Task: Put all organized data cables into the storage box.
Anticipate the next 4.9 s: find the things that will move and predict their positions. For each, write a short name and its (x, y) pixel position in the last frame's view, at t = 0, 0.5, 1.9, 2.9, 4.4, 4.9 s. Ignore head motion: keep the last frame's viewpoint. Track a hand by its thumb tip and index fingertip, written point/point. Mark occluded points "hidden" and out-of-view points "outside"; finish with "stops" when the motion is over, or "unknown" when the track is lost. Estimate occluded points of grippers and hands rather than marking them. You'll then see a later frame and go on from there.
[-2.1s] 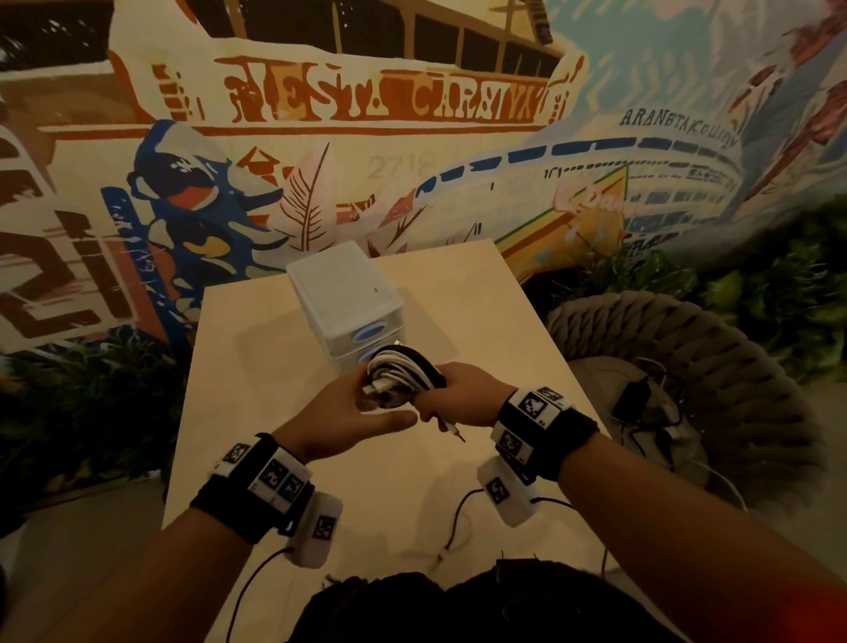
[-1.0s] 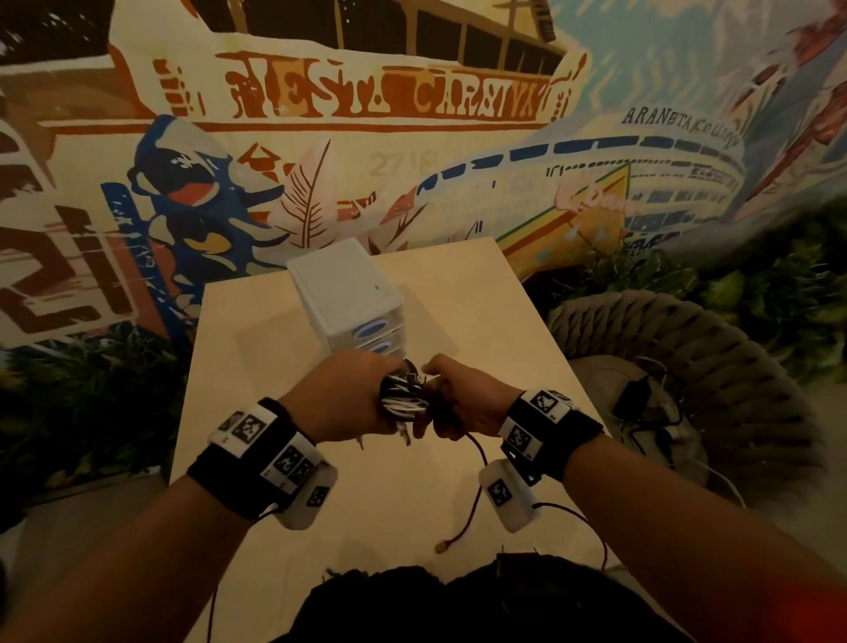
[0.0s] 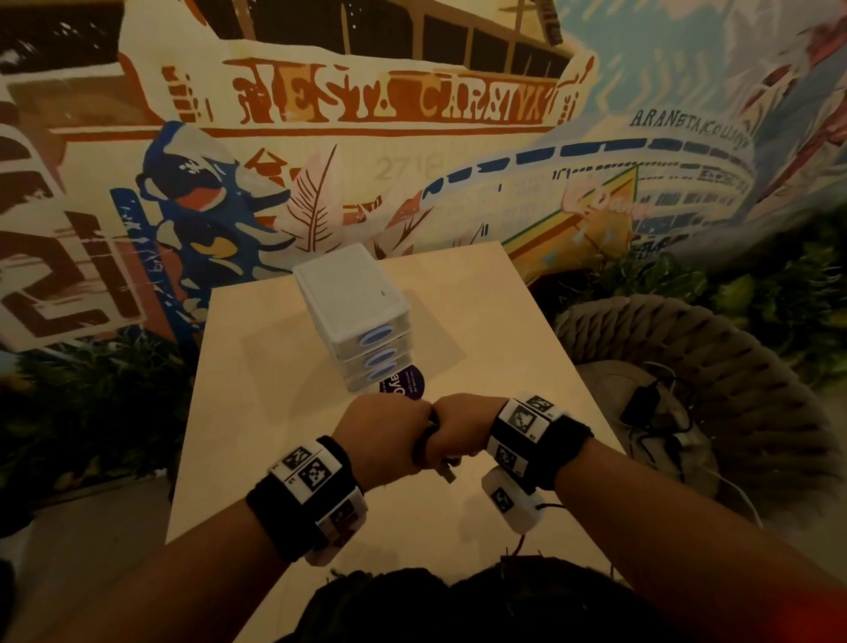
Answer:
coiled bundle of black and white cables: (425, 437) (418, 430) (387, 374) (424, 433) (408, 401) (393, 394)
left hand: (436, 443)/(421, 429) (416, 441)/(414, 421) (414, 379)/(411, 378) (428, 439)/(419, 405) (420, 430)/(440, 399) (420, 409)/(424, 381)
right hand: (420, 457)/(431, 459) (412, 456)/(424, 454) (419, 396)/(408, 419) (415, 468)/(418, 448) (406, 390)/(410, 392) (430, 389)/(420, 381)

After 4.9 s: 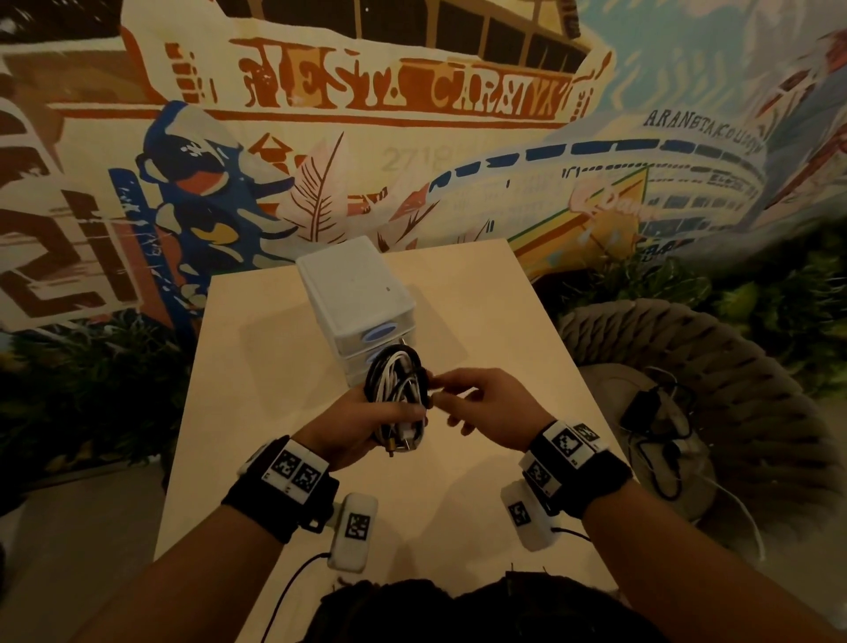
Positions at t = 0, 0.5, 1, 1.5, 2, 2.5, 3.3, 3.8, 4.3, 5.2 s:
coiled bundle of black and white cables: (397, 395) (387, 401) (364, 405) (371, 388) (361, 280) (362, 291) (365, 291) (372, 299) (406, 398) (397, 390)
clear plastic drawer with blue handle: (375, 373) (375, 373) (375, 373) (375, 373) (375, 373) (381, 364) (397, 372) (392, 366) stops
left hand: (426, 412)/(430, 383) (414, 418)/(416, 390) (383, 414)/(391, 396) (391, 386)/(400, 357) (353, 292)/(357, 265) (351, 305)/(354, 273) (348, 304)/(353, 274) (367, 312)/(367, 283) (412, 412)/(426, 386) (379, 373)/(380, 372)
right hand: (435, 392)/(425, 383) (420, 380)/(410, 359) (373, 382)/(342, 339) (358, 358)/(348, 332) (412, 382)/(405, 388) (396, 368)/(387, 366) (411, 410)/(400, 407) (434, 419)/(434, 424) (405, 399)/(390, 371) (402, 369)/(399, 366)

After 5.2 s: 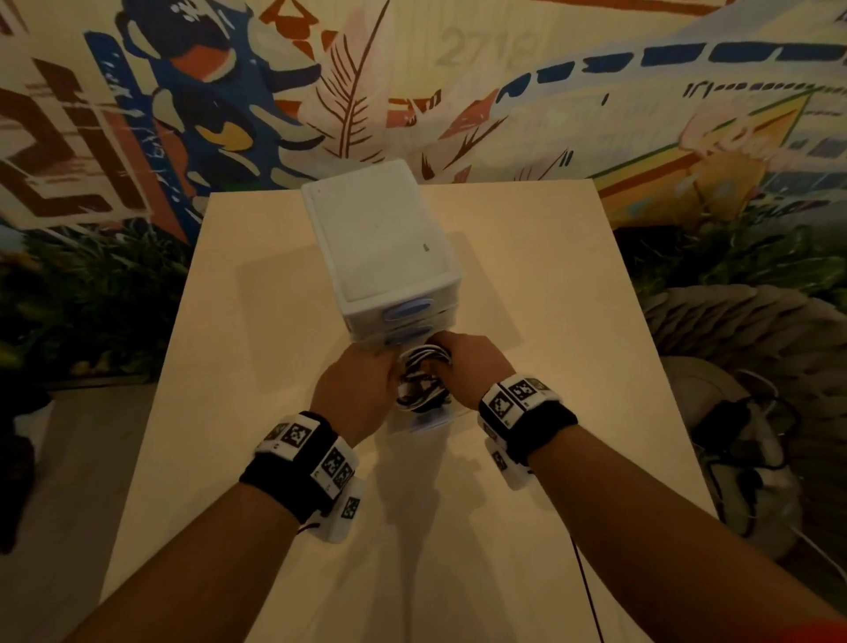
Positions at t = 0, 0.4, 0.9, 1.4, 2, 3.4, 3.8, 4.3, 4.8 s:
coiled bundle of black and white cables: (422, 378) (407, 377) (412, 376) (410, 379) (407, 382) (411, 397) (390, 359) stops
clear plastic drawer with blue handle: (423, 398) (423, 398) (423, 398) (423, 398) (423, 398) (423, 398) (423, 398) (411, 387) (400, 361)
left hand: (401, 361)/(402, 356) (387, 391)/(389, 397) (410, 397)/(395, 372) (409, 393)/(403, 371) (420, 395)/(398, 355) (400, 390)/(419, 366) (314, 248)/(299, 231) (346, 258)/(356, 254) (355, 251)/(365, 247)
right hand: (432, 357)/(428, 350) (425, 359)/(434, 354) (436, 355)/(429, 342) (443, 376)/(433, 334) (422, 402)/(427, 357) (419, 391)/(420, 351) (489, 429)/(480, 441) (440, 423)/(429, 415) (423, 398)/(419, 385)

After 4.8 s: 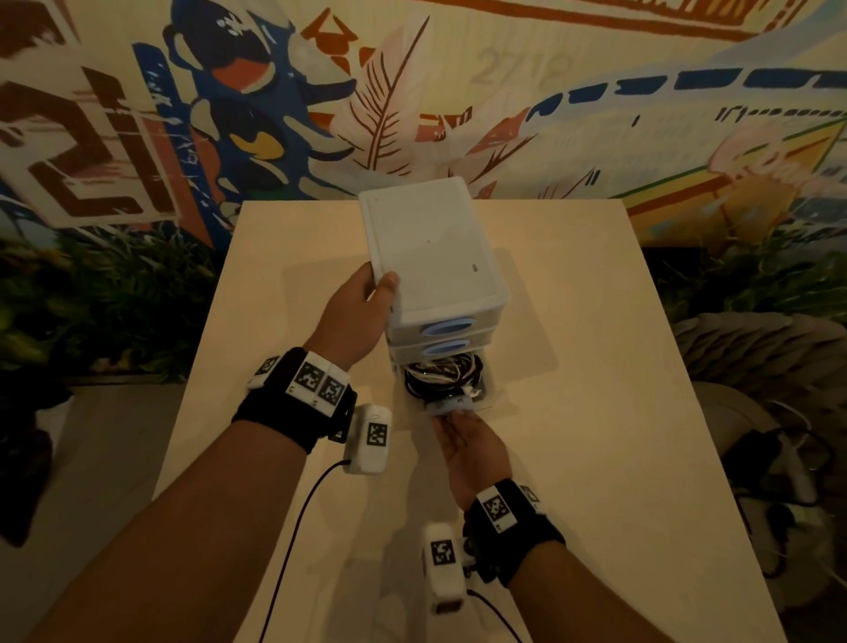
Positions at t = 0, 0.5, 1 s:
clear plastic drawer with blue handle: (446, 384) (444, 372) (442, 366)
right hand: (451, 416)/(447, 403) (447, 383)/(447, 365) (444, 364)/(444, 350)

